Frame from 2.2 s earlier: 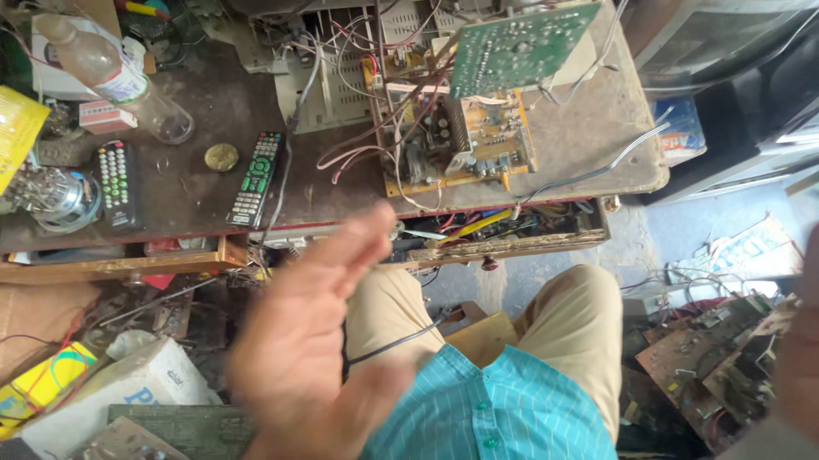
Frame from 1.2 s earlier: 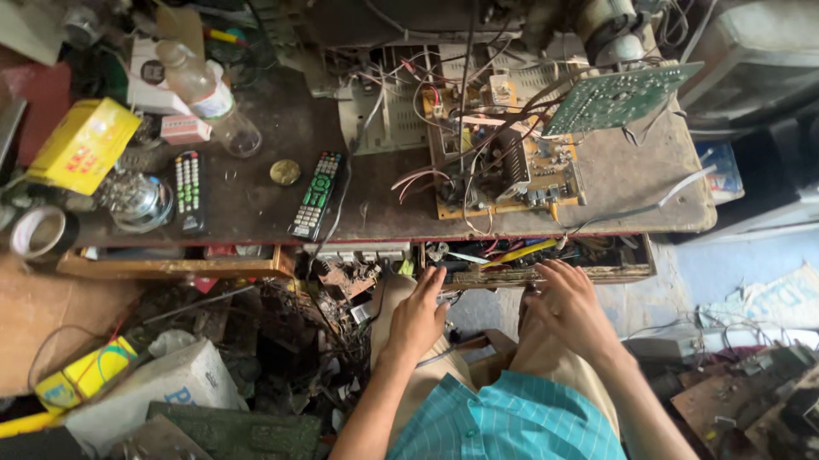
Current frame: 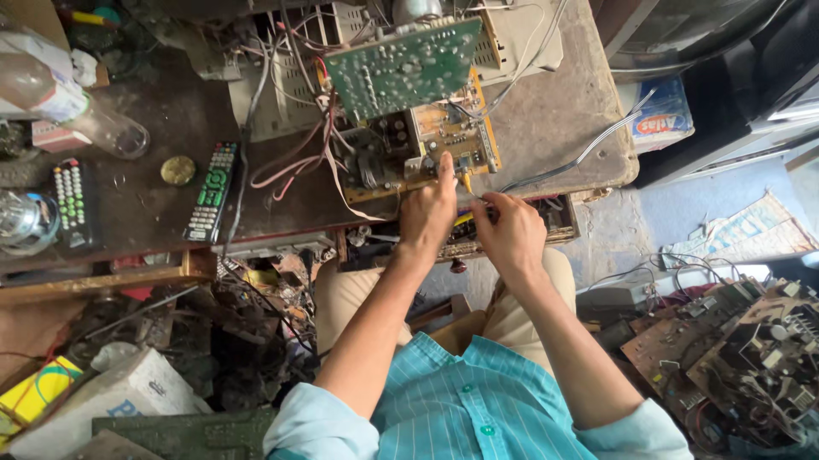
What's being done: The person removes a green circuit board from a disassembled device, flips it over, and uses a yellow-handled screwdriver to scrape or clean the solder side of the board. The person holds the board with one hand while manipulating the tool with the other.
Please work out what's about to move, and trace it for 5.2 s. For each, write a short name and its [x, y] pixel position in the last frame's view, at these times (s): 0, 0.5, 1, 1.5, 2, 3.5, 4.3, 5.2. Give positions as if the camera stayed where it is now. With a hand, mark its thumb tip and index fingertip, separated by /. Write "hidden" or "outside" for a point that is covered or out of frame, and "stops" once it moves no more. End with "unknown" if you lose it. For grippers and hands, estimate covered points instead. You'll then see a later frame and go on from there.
main circuit board, yellow top and green solder side: [412, 134] [424, 136] [425, 139] [428, 146] [421, 137] stops
grey cable with small plug: [576, 161] [584, 170] [584, 167] [638, 174] [607, 18] [583, 55] stops
left hand: [449, 188]/[442, 156] [457, 183]/[449, 163] [457, 184]/[448, 162] [462, 181]/[452, 159] [482, 204]/[465, 195] [371, 235]/[366, 239] [361, 208]/[360, 202] [364, 207]/[360, 202]
right hand: [474, 200]/[485, 194] [468, 187]/[477, 188] [471, 189]/[482, 203] [559, 179]/[565, 184] outside [520, 147]/[533, 161] stops

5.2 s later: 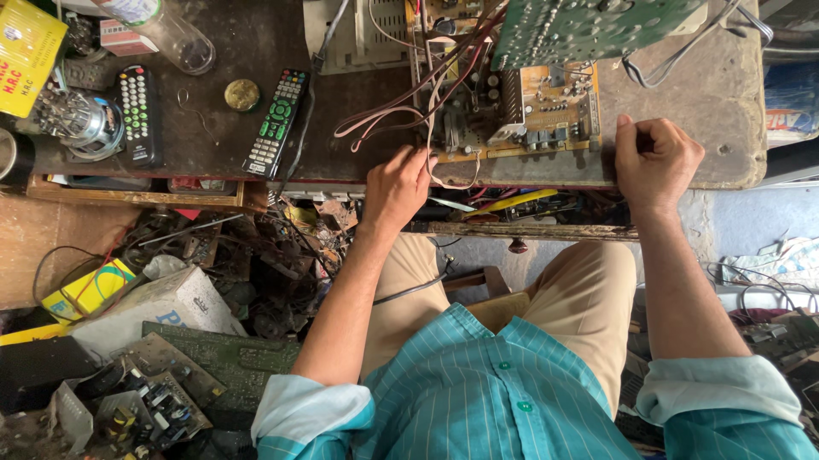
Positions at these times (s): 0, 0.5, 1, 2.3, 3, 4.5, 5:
main circuit board, yellow top and green solder side: [507, 89] [507, 89] [507, 89] [506, 93] [509, 99] [500, 103] [498, 107]
left hand: [432, 158]/[429, 151] [433, 161]/[429, 156] [429, 159]/[427, 155] [428, 161]/[428, 155] [477, 159]/[475, 146] [427, 20]/outside [441, 64]/[402, 43]
right hand: [628, 120]/[634, 143] [628, 120]/[635, 141] [626, 120]/[634, 142] [587, 143]/[614, 141] [588, 142]/[614, 140] [595, 136]/[594, 123] [595, 133]/[592, 110]

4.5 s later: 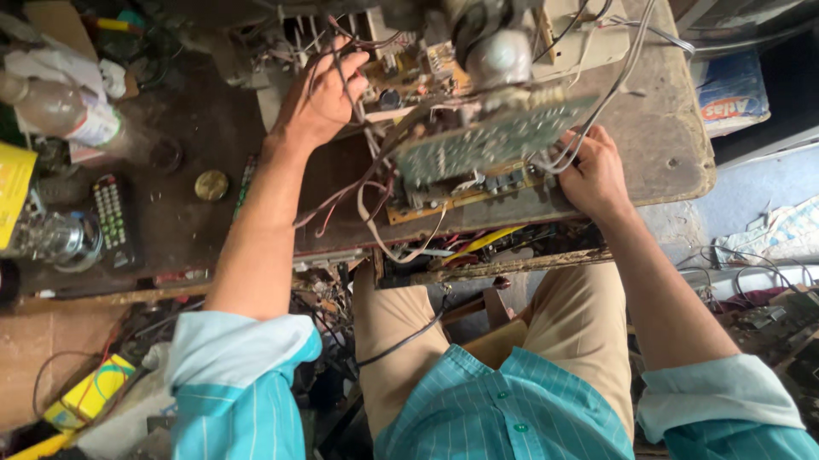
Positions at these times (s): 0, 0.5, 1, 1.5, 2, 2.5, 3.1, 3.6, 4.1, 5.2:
main circuit board, yellow top and green solder side: [454, 134] [455, 138] [457, 134] [456, 134] [465, 147] [473, 222] [463, 226] [472, 223] stops
pale pink ribbon cable: [397, 112] [397, 112] [397, 112] [397, 112] [397, 112] [397, 112] [476, 202] [481, 207] [532, 207] [598, 234]
left hand: [359, 79]/[360, 57] [387, 111]/[344, 96] [366, 112]/[347, 85] [324, 150]/[298, 122] [382, 167]/[348, 127] [372, 205]/[361, 154] [384, 192]/[375, 151] [387, 188]/[380, 151] [391, 195]/[381, 153] [391, 197]/[377, 155]
right hand: [554, 155]/[550, 142] [552, 155]/[544, 132] [554, 159]/[545, 127] [562, 151]/[555, 141] [570, 145]/[558, 122] [589, 296]/[577, 260] [516, 238]/[543, 190] [533, 192]/[570, 156] [595, 241]/[602, 213] [633, 285]/[631, 269]

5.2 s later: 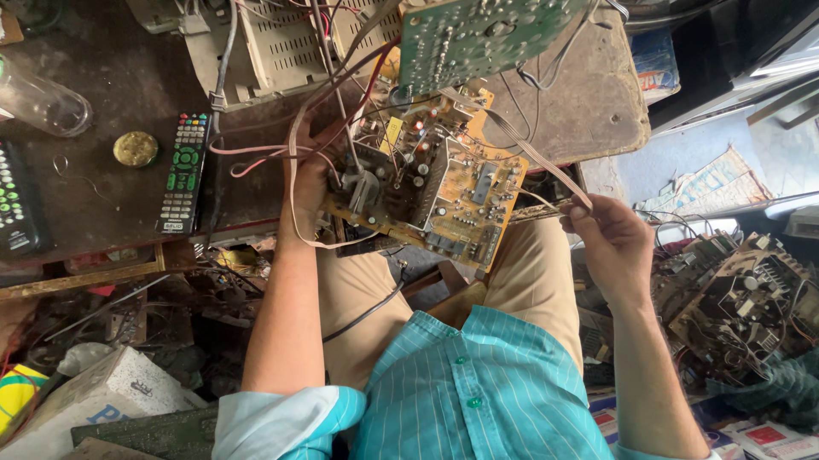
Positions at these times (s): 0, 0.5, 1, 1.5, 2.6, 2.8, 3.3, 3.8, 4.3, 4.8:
main circuit board, yellow top and green solder side: [429, 172] [416, 163] [411, 183] [419, 178] [412, 179] [411, 177] [418, 169] [413, 170] [435, 170] [440, 187]
pale pink ribbon cable: [544, 164] [493, 132] stops
left hand: [343, 141]/[326, 100] [329, 135]/[320, 97] [337, 142]/[324, 100] [339, 147]/[323, 103] [341, 138]/[326, 101] [340, 138]/[325, 101] [337, 139]/[322, 98] [324, 141]/[306, 95] [329, 152]/[319, 110] [296, 143]/[298, 121]
right hand: [577, 210]/[574, 197] [450, 243]/[436, 228] [389, 169]/[371, 91] [409, 148]/[412, 129] [396, 176]/[397, 130] [388, 167]/[394, 151] [525, 245]/[524, 230] [644, 223]/[652, 198] [522, 210]/[524, 198] [546, 232]/[558, 222]

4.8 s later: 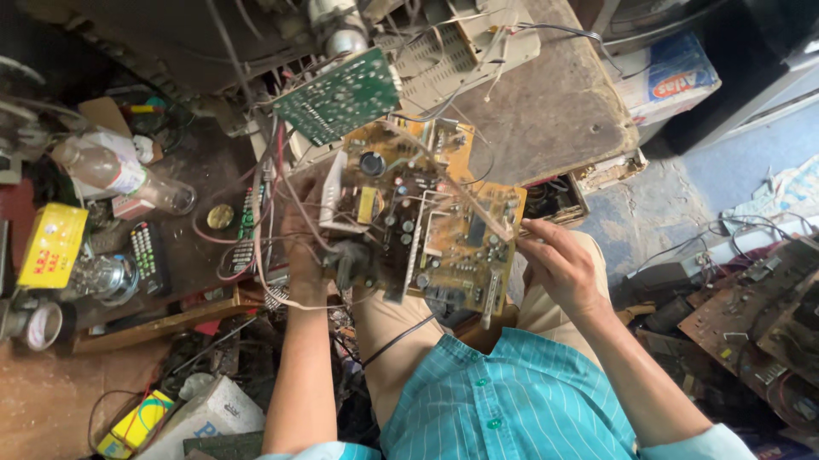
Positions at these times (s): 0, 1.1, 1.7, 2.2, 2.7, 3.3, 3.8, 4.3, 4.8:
main circuit board, yellow top and green solder side: [422, 220] [422, 303] [421, 234] [417, 236] [401, 223] [422, 222] [419, 228] [403, 231] [406, 230]
left hand: [309, 200]/[314, 183] [309, 339]/[308, 328] [330, 225]/[329, 227] [311, 226]/[318, 238] [297, 233]/[315, 246] [307, 231]/[341, 229] [332, 263]/[344, 222] [337, 264]/[351, 238] [341, 277]/[345, 233]
right hand: [521, 248]/[524, 237] [535, 275]/[527, 266] [508, 215]/[503, 207] [527, 236]/[516, 211] [511, 225]/[496, 203] [510, 213]/[505, 198] [493, 218]/[486, 205] [481, 220]/[482, 216] [512, 225]/[516, 214]

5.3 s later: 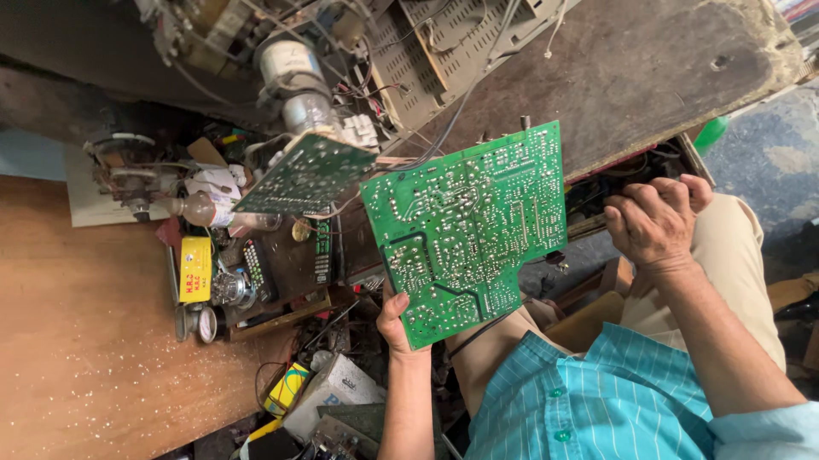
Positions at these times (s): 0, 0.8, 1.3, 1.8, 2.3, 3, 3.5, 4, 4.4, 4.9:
main circuit board, yellow top and green solder side: [467, 230] [464, 230] [465, 232] [449, 228] [468, 228] [487, 229] [490, 231] [492, 241] stops
left hand: [402, 295]/[410, 247] [401, 296]/[410, 254] [400, 293]/[411, 252] [387, 286]/[402, 251] [388, 288]/[408, 252] [391, 286]/[405, 247] [395, 290]/[407, 250] [406, 296]/[425, 259] [403, 301]/[425, 264] [409, 310]/[433, 266]
right hand: [612, 202]/[613, 203] [609, 202]/[611, 203] [610, 201]/[612, 201] [606, 197]/[613, 194] [664, 185]/[618, 159] [746, 179]/[589, 158] [756, 178]/[592, 157] [745, 178]/[588, 159] [736, 181]/[583, 158] [725, 181]/[580, 157]

